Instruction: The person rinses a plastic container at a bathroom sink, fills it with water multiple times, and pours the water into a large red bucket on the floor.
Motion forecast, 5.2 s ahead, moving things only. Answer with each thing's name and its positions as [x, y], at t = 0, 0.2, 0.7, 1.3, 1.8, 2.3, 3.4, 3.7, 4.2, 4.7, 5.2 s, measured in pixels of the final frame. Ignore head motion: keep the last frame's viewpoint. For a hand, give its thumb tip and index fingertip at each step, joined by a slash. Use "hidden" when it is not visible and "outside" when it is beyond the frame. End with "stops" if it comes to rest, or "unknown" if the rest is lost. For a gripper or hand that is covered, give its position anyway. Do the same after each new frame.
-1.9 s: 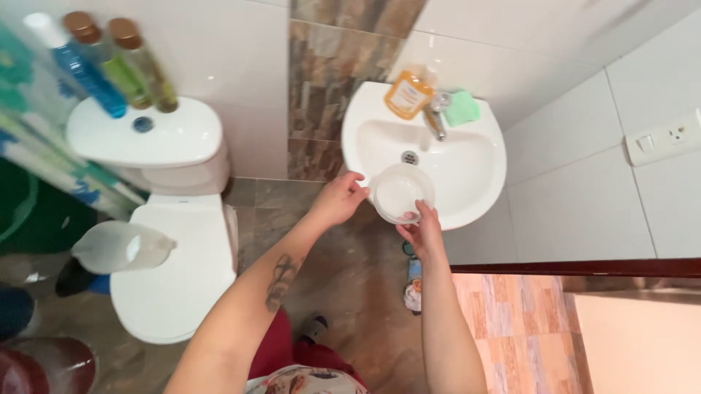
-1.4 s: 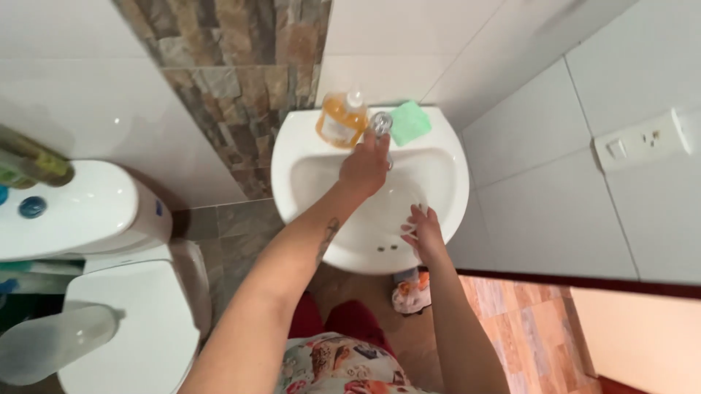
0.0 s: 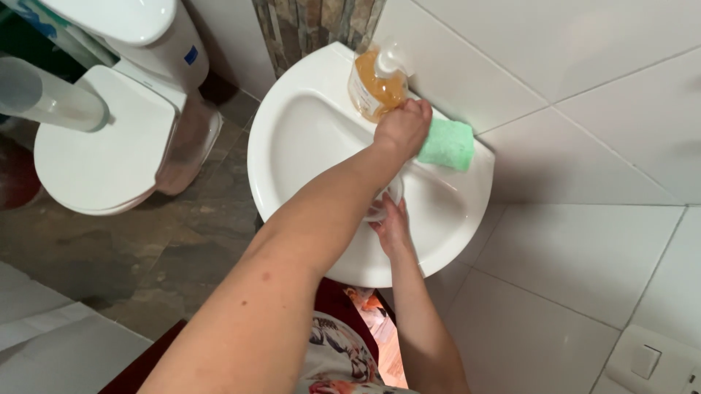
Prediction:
clear round plastic container: [383, 194] [389, 195] [359, 184] [364, 186] [365, 188] [374, 190] [381, 200] stops
orange soap pump bottle: [378, 84] [378, 84] [378, 84] [378, 74] [370, 72] stops
left hand: [416, 126]/[416, 101] [418, 126]/[417, 103] [423, 121]/[408, 98] [371, 128]/[398, 99] [407, 133]/[421, 98] [422, 117]/[422, 118] [416, 119]/[418, 119] stops
right hand: [385, 195]/[386, 188] [383, 193]/[385, 182] [380, 196]/[382, 188] [374, 198]/[386, 183] [371, 202]/[386, 183] [371, 204]/[384, 182] [370, 206]/[386, 185] stops

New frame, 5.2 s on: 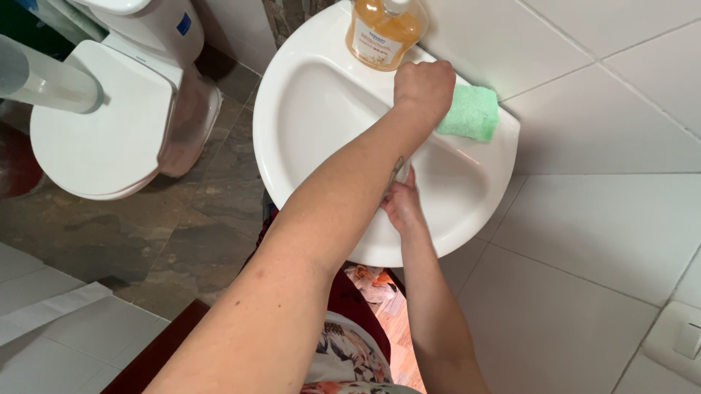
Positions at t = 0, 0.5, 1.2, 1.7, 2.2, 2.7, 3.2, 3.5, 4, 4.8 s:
clear round plastic container: [395, 173] [396, 173] [396, 174] [389, 169] [390, 180] [347, 175] [110, 159] outside outside outside
large red bucket with tape: [16, 164] [16, 164] [16, 164] [16, 164] [16, 164] [16, 164] [16, 164] [16, 164] [16, 164] outside
left hand: [433, 89]/[436, 83] [433, 95]/[438, 95] [439, 87]/[443, 88] [434, 94]/[431, 95] [435, 92]/[437, 93] [343, 113]/[361, 95] outside outside outside outside
right hand: [387, 185]/[403, 157] [388, 178]/[399, 156] [396, 192]/[408, 158] [402, 191]/[414, 158] [405, 201]/[414, 169] [367, 198]/[374, 157] [132, 178]/[124, 131] outside outside outside/[7, 105]

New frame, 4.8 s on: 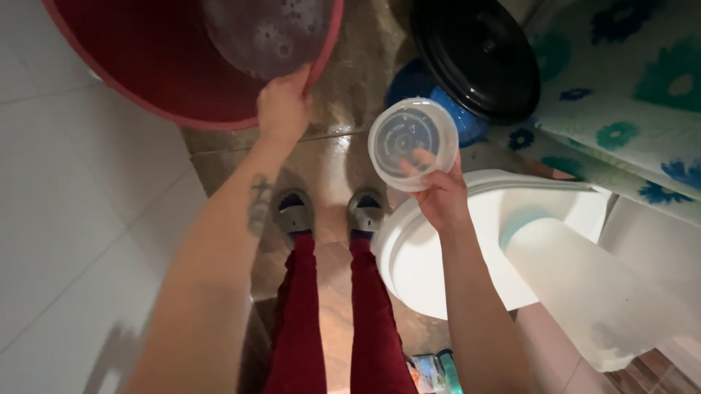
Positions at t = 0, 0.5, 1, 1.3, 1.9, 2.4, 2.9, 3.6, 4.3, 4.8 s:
clear round plastic container: [413, 144] [351, 92] [257, 20] outside outside [261, 4] [253, 9] [262, 16] [275, 15] [282, 13]
large red bucket with tape: [208, 44] [279, 40] [295, 42] [289, 49] [294, 57] [300, 67] [299, 71] [302, 74] [303, 74] [307, 73]
left hand: [308, 94]/[308, 62] [225, 54]/[229, 13] [202, 26]/[198, 12] [201, 39]/[190, 16] [188, 42]/[192, 33] outside [215, 37]/[210, 21] [226, 52]/[229, 27] [222, 67]/[235, 64] [229, 38]/[235, 28]
right hand: [427, 179]/[446, 131] [373, 130]/[393, 73] [283, 53]/outside outside [310, 26]/outside [283, 12]/outside [281, 1]/outside outside outside outside

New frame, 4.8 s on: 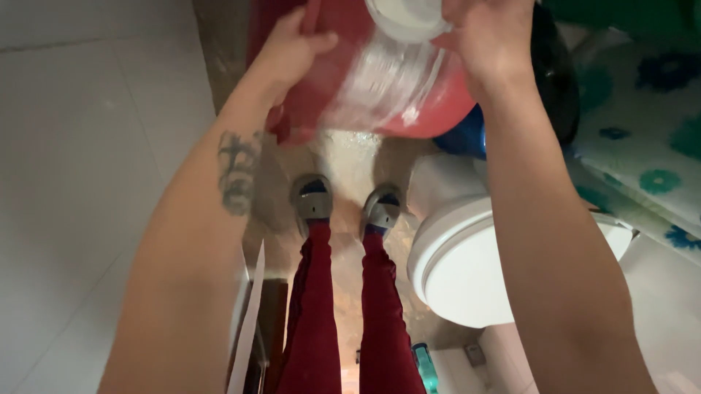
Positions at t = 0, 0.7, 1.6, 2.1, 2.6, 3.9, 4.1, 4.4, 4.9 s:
clear round plastic container: [411, 13] [410, 13] hidden hidden [437, 19] [668, 190] outside outside outside
large red bucket with tape: [367, 66] [369, 64] [382, 59] [378, 63] [374, 54] [329, 6] stops
left hand: [332, 24]/[331, 10] [311, 36]/[311, 19] outside/[283, 4] [285, 25]/[277, 23] [281, 14]/[277, 19] [457, 230]/[449, 180] [496, 299]/[485, 253] outside outside

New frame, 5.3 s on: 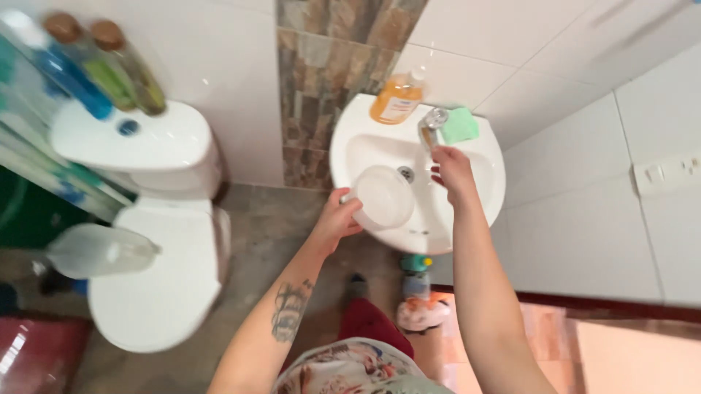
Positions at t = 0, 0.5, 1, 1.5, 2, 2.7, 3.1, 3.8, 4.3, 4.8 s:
clear round plastic container: [381, 198] [409, 189] [412, 188] [415, 192] [413, 189] stops
left hand: [358, 202]/[349, 191] [398, 197]/[379, 192] [399, 198]/[384, 189] [403, 202]/[389, 192] [402, 198]/[387, 189] [400, 199]/[385, 190] stops
right hand: [432, 151]/[431, 149] [424, 127]/[432, 120] [443, 131]/[427, 130] [444, 133]/[434, 134] [435, 133]/[433, 122] [442, 134]/[429, 126] stops

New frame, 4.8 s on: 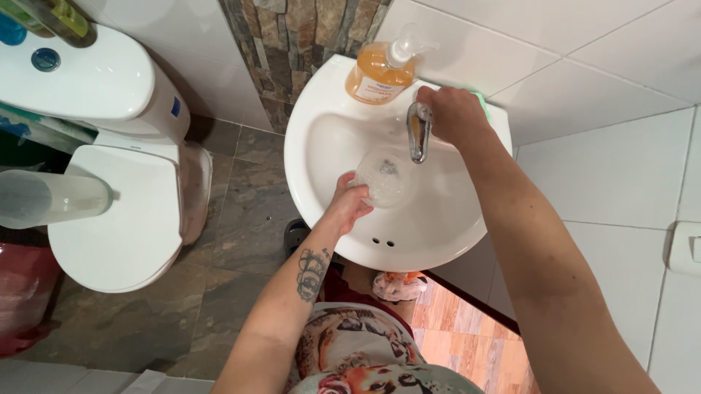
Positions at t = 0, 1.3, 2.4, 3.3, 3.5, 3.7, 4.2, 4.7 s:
clear round plastic container: [386, 177] [386, 178] [387, 183] [284, 176] [204, 192] [83, 222] outside [30, 208]
left hand: [368, 194]/[355, 175] [369, 193]/[357, 175] [370, 195]/[358, 178] [259, 202]/[254, 183] [176, 223]/[176, 201] [40, 268]/[54, 238] outside [14, 305]/[8, 303]
right hand: [435, 117]/[426, 105] [440, 123]/[424, 105] [411, 104]/[425, 104] [321, 154]/[313, 155] [222, 187]/[221, 167] [124, 224]/[108, 190] outside [39, 216]/[42, 192]

